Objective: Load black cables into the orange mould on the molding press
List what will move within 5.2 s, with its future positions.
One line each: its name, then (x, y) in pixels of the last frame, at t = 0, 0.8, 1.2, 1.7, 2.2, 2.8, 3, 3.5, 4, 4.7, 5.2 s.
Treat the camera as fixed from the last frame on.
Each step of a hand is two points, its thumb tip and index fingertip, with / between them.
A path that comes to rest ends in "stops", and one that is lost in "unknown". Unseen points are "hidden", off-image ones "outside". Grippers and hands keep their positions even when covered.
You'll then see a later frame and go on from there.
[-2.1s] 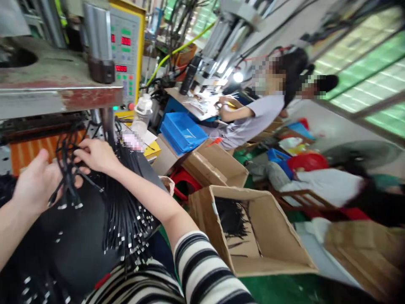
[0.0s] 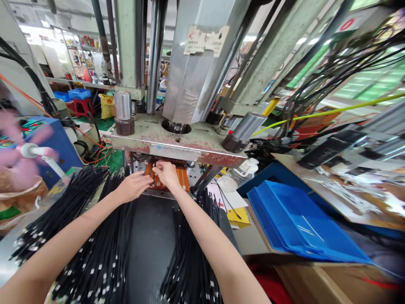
pair of black cables: hidden hidden hidden (174, 191) (162, 206) (162, 177) (166, 173) (163, 180) (161, 180) (167, 174) (167, 174)
left hand: (149, 186)/(154, 183) (161, 157)/(164, 156) (144, 196)/(139, 195) (149, 186)/(149, 188) (174, 178)/(163, 180) (172, 169)/(169, 160) (158, 189)/(164, 183) (165, 169)/(166, 166) unknown
right hand: (154, 169)/(153, 170) (155, 172)/(158, 173) (192, 204)/(198, 211) (179, 208)/(180, 217) (160, 209)/(155, 214) (162, 174)/(162, 178) (164, 168)/(162, 171) (166, 170)/(166, 170) (170, 176)/(168, 174) (182, 211)/(174, 210) (172, 197)/(170, 197)

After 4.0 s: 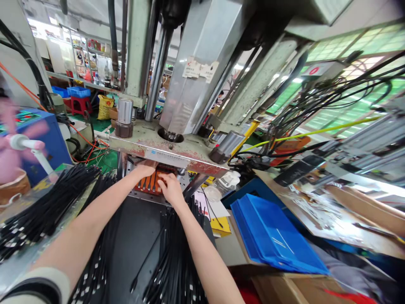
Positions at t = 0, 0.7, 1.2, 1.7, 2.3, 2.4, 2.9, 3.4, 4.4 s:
pair of black cables: hidden hidden (157, 208) (170, 183) (167, 179) (165, 179) (166, 184) (165, 180) (165, 180)
right hand: (161, 181)/(159, 178) (169, 214)/(162, 212) (161, 198)/(159, 198) (159, 191)/(158, 193) (164, 176)/(162, 173) (167, 173)/(166, 171) (165, 178)/(166, 178) (185, 216)/(185, 219) (180, 198)/(178, 203)

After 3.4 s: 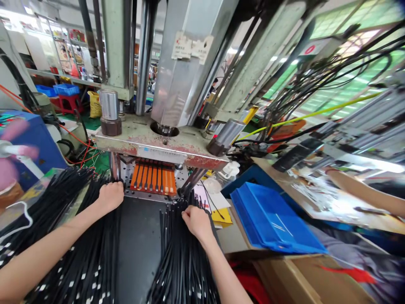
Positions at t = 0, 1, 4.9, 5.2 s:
pair of black cables: hidden (171, 205) (172, 179) (172, 179)
left hand: (121, 188)/(119, 189) (179, 193)/(177, 199) unknown
right hand: (185, 212)/(185, 215) (177, 198)/(175, 204) outside (177, 226)/(173, 219)

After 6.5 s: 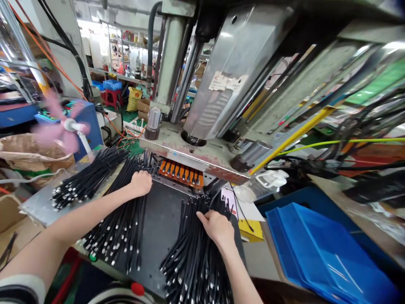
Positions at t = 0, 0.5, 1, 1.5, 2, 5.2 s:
pair of black cables: hidden (150, 196) (180, 196) (151, 195) (141, 199) (142, 206)
left hand: (152, 182)/(148, 179) (164, 178)/(163, 179) (196, 171)/(189, 176) (146, 155)/(141, 160) (124, 163)/(122, 161) (193, 168)/(188, 174)
right hand: (199, 213)/(204, 220) (206, 204)/(204, 204) (188, 180)/(183, 189) (154, 215)/(157, 222) (158, 174)/(156, 173) (191, 171)/(192, 173)

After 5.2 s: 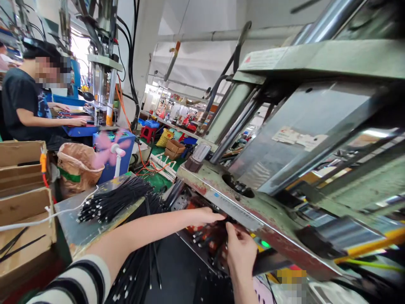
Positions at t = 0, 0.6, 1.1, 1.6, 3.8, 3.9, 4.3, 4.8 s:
pair of black cables: (153, 245) (153, 245) (153, 245) (153, 245) (197, 215) (198, 213) (206, 211) (206, 211)
bunch of black cables: (212, 238) (219, 279) (164, 202) (134, 159) hidden hidden hidden hidden
black plastic runner scrap: hidden (250, 268) outside hidden hidden hidden hidden hidden
left hand: (232, 220)/(223, 225) (247, 281)/(236, 283) unknown
right hand: (229, 222)/(227, 225) (247, 284)/(253, 268) outside (201, 287)/(196, 280) (202, 210)/(202, 213) (199, 211)/(201, 215) (237, 285)/outside (212, 267)/(210, 266)

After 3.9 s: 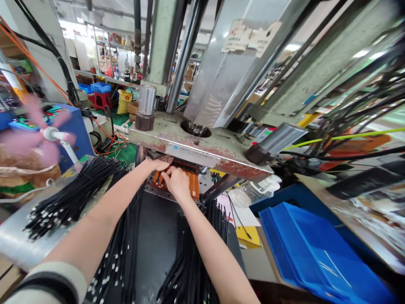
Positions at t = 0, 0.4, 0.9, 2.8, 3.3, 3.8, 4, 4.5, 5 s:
pair of black cables: hidden hidden (185, 201) (173, 179) (177, 179) stops
pair of black cables: hidden hidden hidden hidden (138, 234) (138, 234) (141, 237) (172, 224) (198, 201)
left hand: (173, 159)/(174, 158) (147, 188)/(141, 186) (158, 182)/(160, 182) unknown
right hand: (164, 173)/(168, 174) (204, 214)/(211, 222) (180, 218)/(179, 218) (173, 173)/(174, 175) (206, 219)/(210, 226) (212, 218)/(210, 215) (210, 216)/(210, 218) (216, 217)/(215, 216) (189, 213)/(182, 213)

